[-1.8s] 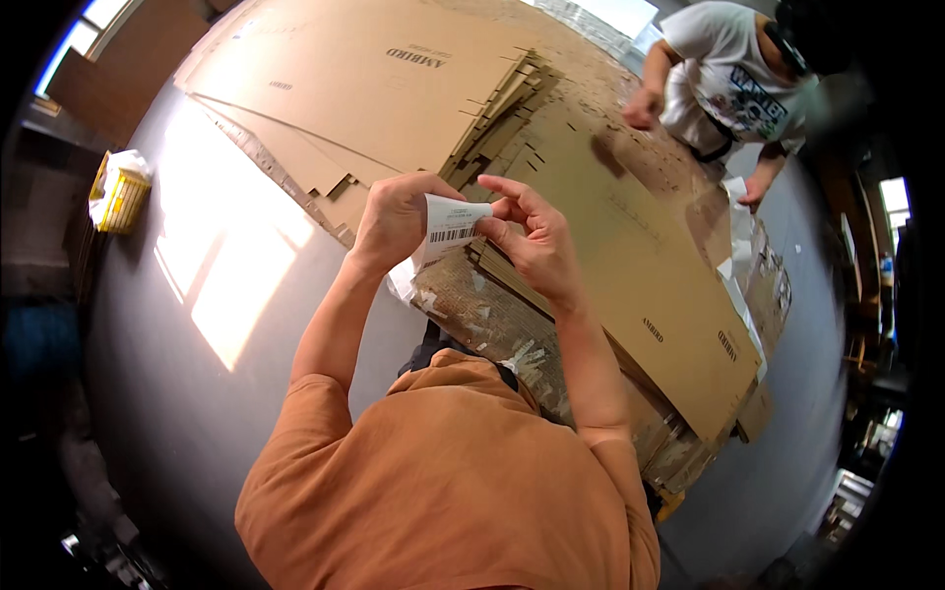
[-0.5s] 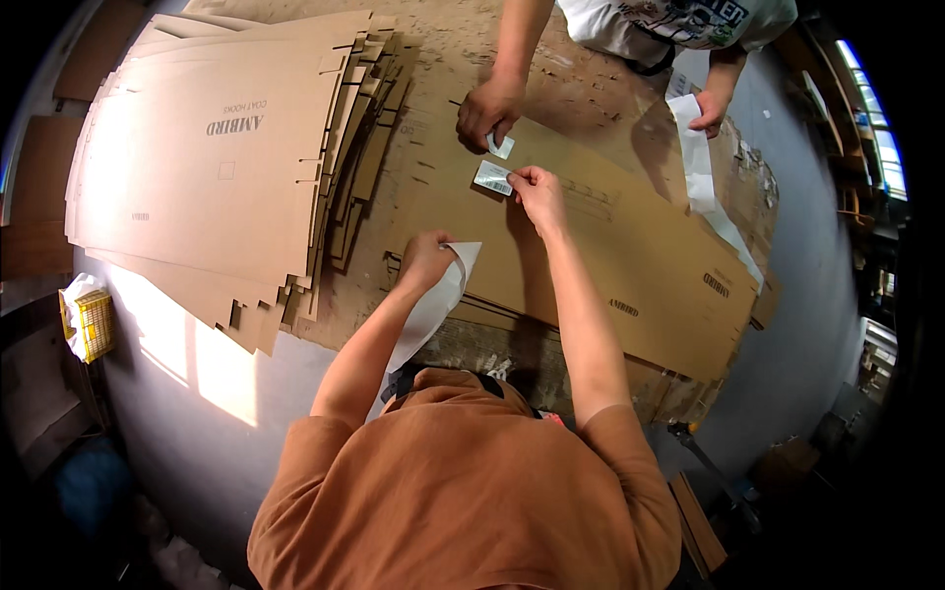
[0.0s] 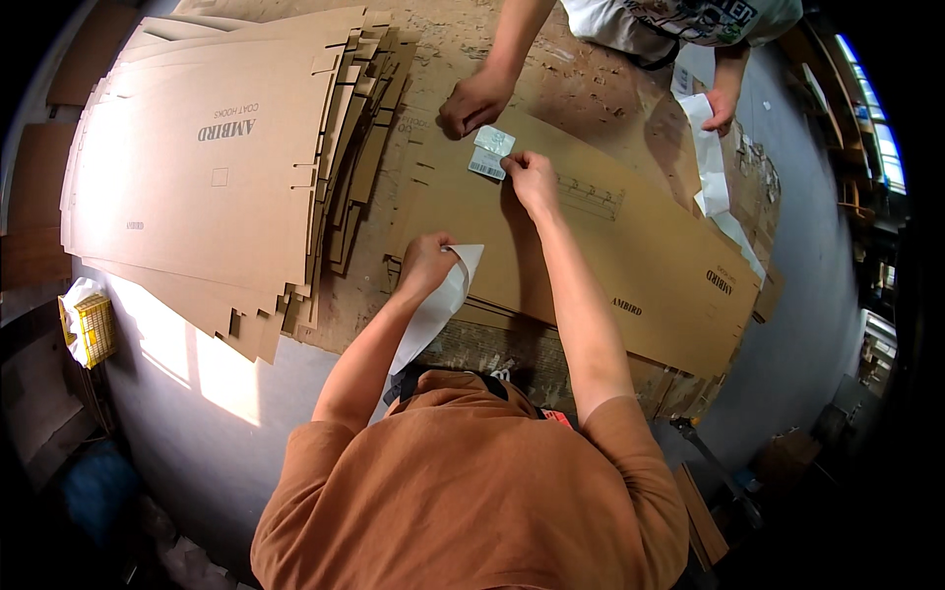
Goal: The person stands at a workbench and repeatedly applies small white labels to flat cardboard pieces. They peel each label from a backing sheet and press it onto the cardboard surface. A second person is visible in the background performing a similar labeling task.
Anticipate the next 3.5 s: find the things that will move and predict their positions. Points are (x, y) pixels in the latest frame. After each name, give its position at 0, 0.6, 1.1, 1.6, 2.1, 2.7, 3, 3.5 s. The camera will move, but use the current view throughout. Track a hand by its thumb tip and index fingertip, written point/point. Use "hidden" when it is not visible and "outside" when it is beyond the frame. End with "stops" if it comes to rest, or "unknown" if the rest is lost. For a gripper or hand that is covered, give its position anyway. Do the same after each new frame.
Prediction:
long white backing strip of barcode labels: (437, 305) (435, 307) (425, 315) (495, 370) (521, 395) (474, 456) (467, 431) (459, 369)
flat printed cardboard box blank: (591, 243) (591, 243) (591, 243) (621, 224) (592, 183) (128, 222) stops
small white barcode label: (487, 162) (482, 161) (487, 147) (561, 107) (473, 148) (157, 398) (157, 398) hidden
small white barcode label: hidden hidden hidden hidden hidden (456, 421) (458, 397) (513, 185)
left hand: (459, 252)/(455, 250) (458, 251)/(454, 250) (434, 264)/(438, 258) (494, 347)/(519, 325) (522, 357)/(546, 345) (451, 409)/(462, 402) (460, 378)/(454, 370) (431, 355)/(429, 344)
right hand: (505, 162)/(508, 165) (499, 161)/(527, 152) (659, 280)/(671, 282) (688, 337)/(701, 340) (669, 327)/(686, 309) (493, 425)/(494, 394) (495, 399)/(498, 390) (531, 186)/(529, 186)

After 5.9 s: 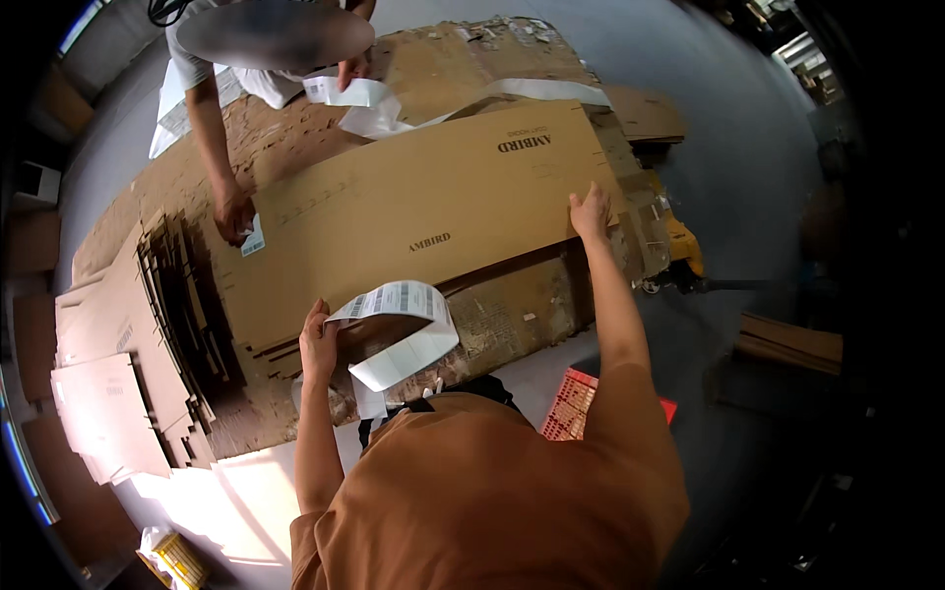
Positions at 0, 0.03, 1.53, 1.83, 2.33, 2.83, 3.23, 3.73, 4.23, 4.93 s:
long white backing strip of barcode labels: (413, 317) (417, 306) (382, 330) (276, 383) (253, 474) (253, 430) (289, 406) (283, 376) (340, 305) (352, 313)
flat printed cardboard box blank: (421, 206) (426, 207) (396, 244) (245, 274) (131, 369) (126, 378) stops
small white barcode label: (253, 243) (253, 243) (258, 252) (104, 241) (77, 344) (74, 410) (74, 410) (74, 410) (74, 410) hidden
small white barcode label: hidden hidden hidden hidden hidden (203, 417) (247, 378) (253, 354) (281, 282) (285, 255)
left hand: (332, 321)/(333, 320) (335, 320)/(335, 321) (324, 320)/(347, 314) (184, 386)/(198, 371) (208, 500)/(192, 493) (205, 415)/(191, 404) (249, 378)/(241, 369) (258, 346)/(253, 340) (293, 320)/(294, 320) (302, 325)/(305, 323)
right hand: (574, 197)/(593, 184) (582, 200)/(601, 187) (684, 226)/(679, 230) (563, 260)/(552, 251) (195, 360)/(195, 353) (207, 418)/(187, 390) (259, 387)/(241, 362) (251, 346)/(246, 331) (287, 269)/(287, 266) (290, 244)/(293, 244)

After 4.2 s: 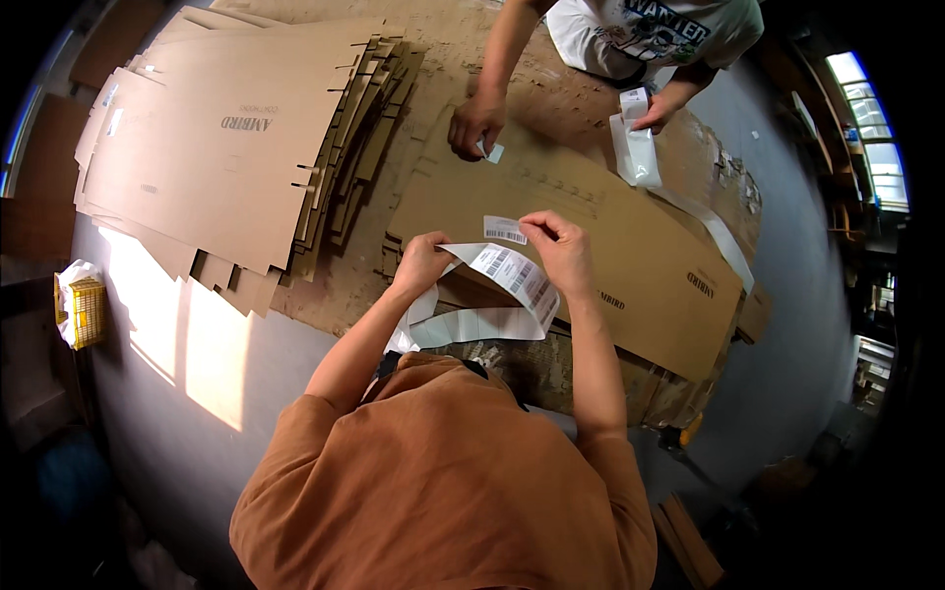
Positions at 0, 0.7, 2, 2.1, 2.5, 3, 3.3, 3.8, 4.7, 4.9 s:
long white backing strip of barcode labels: (511, 280) (502, 287) (497, 285) stops
small white barcode label: (505, 230) (485, 190) (480, 174) (481, 173) (483, 174) (469, 198) (478, 210) stops
right hand: (524, 227)/(524, 224) (500, 184)/(500, 186) (494, 169)/(494, 171) (494, 170)/(494, 171) (497, 170)/(496, 172) (483, 191)/(482, 194) (492, 203)/(490, 205) stops

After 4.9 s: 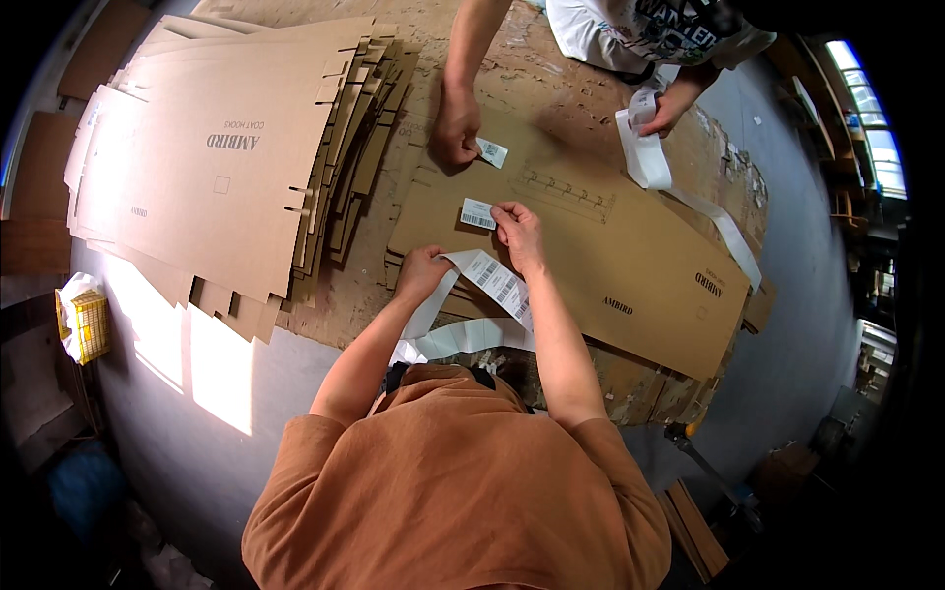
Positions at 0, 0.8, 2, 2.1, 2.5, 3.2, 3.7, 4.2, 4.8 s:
long white backing strip of barcode labels: (498, 288) (498, 286) (497, 286) (501, 288) (501, 288) (502, 291) (475, 285) (458, 282) (500, 313)
flat printed cardboard box blank: (573, 243) (573, 243) (573, 243) (573, 243) (573, 243) (573, 243) (573, 243) (590, 240) (601, 261)
small white barcode label: (478, 214) (477, 212) (482, 194) (488, 180) (479, 164) (471, 161) (449, 154) (459, 156) (498, 174)
left hand: (452, 260)/(450, 260) (451, 260)/(451, 258) (450, 260)/(449, 259) (451, 260)/(450, 259) (452, 263)/(450, 260) (452, 262)/(450, 260) (421, 243)/(417, 239) (406, 239)/(393, 233) (467, 266)/(481, 268)
right hand: (495, 209)/(494, 211) (493, 208)/(492, 210) (499, 190)/(498, 193) (503, 178)/(502, 180) (497, 162)/(499, 163) (470, 161)/(490, 126) (637, 271)/(660, 262) (695, 350)/(698, 357) (743, 394)/(740, 400)

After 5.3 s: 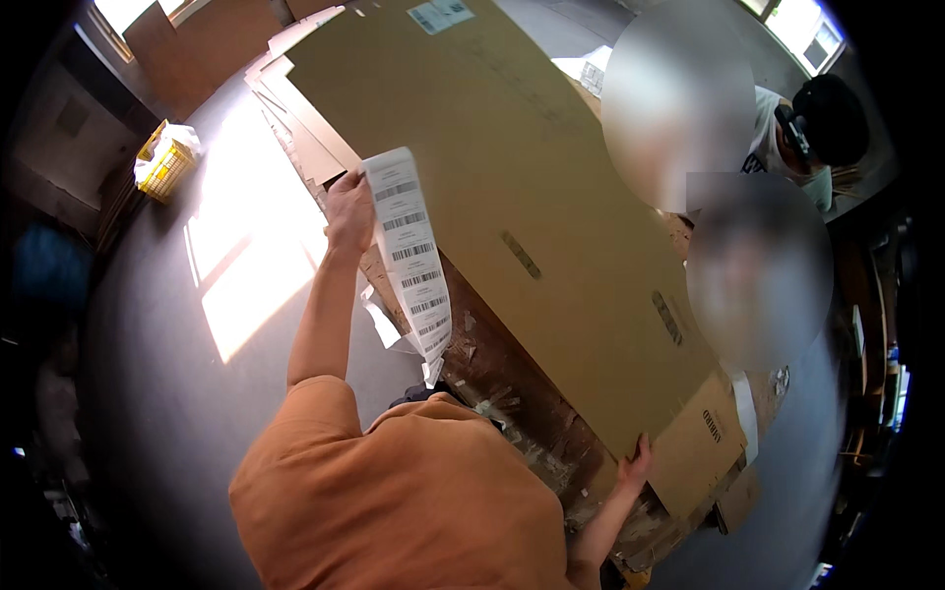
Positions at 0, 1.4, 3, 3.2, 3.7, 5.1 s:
long white backing strip of barcode labels: (411, 258) (505, 304) (477, 305) (477, 303) (491, 343) (361, 272)
flat printed cardboard box blank: (524, 199) (419, 102) (419, 102) (419, 102) (419, 102) hidden
flat printed cardboard box blank: (697, 450) (697, 450) (650, 377) (650, 382) (660, 390) (415, 111)
small white barcode label: hidden (593, 253) (649, 278) (651, 286) (678, 302) (318, 31)
left hand: (376, 172)/(386, 173) (533, 281)/(521, 278) (507, 274)/(508, 269) (504, 275)/(506, 269) (512, 316)/(516, 319) (350, 230)/(353, 221)
right hand: (642, 436)/(645, 422) (587, 290)/(585, 291) (670, 506)/(678, 518) (673, 507)/(678, 518) (706, 543)/(704, 538) (456, 220)/(452, 223)

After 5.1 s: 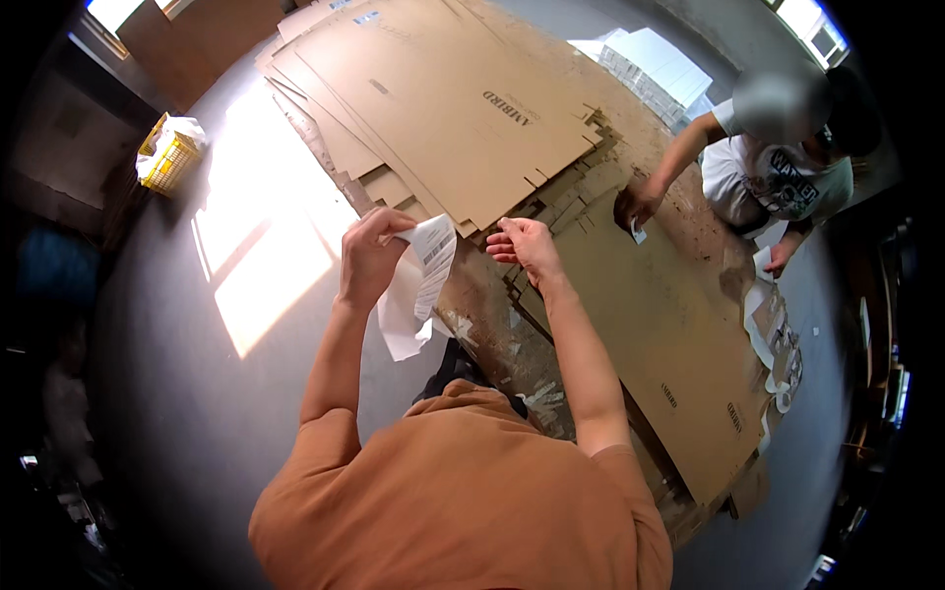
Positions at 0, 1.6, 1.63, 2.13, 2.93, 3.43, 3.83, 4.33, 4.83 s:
long white backing strip of barcode labels: (421, 280) (536, 279) (537, 278) (540, 286) (558, 366) (561, 367) (582, 381) (548, 294) (417, 283)
flat printed cardboard box blank: (657, 332) (657, 332) (657, 332) (657, 332) (674, 368) (677, 371) (669, 368) (622, 233) (459, 119)
small white barcode label: hidden (615, 248) (615, 248) (616, 248) (620, 235) (622, 238) (626, 242) (577, 19) hidden
left hand: (405, 236)/(410, 228) (555, 257)/(553, 256) (556, 257)/(554, 256) (557, 267)/(555, 266) (587, 352)/(587, 347) (588, 351)/(588, 348) (610, 362)/(612, 367) (541, 243)/(551, 243) (393, 237)/(400, 222)
right hand: (506, 220)/(499, 222) (628, 250)/(627, 254) (628, 251)/(626, 255) (642, 257)/(659, 263) (690, 494)/(698, 503) (716, 498)/(712, 500) (714, 533)/(710, 532) (682, 456)/(681, 442) (524, 226)/(522, 217)

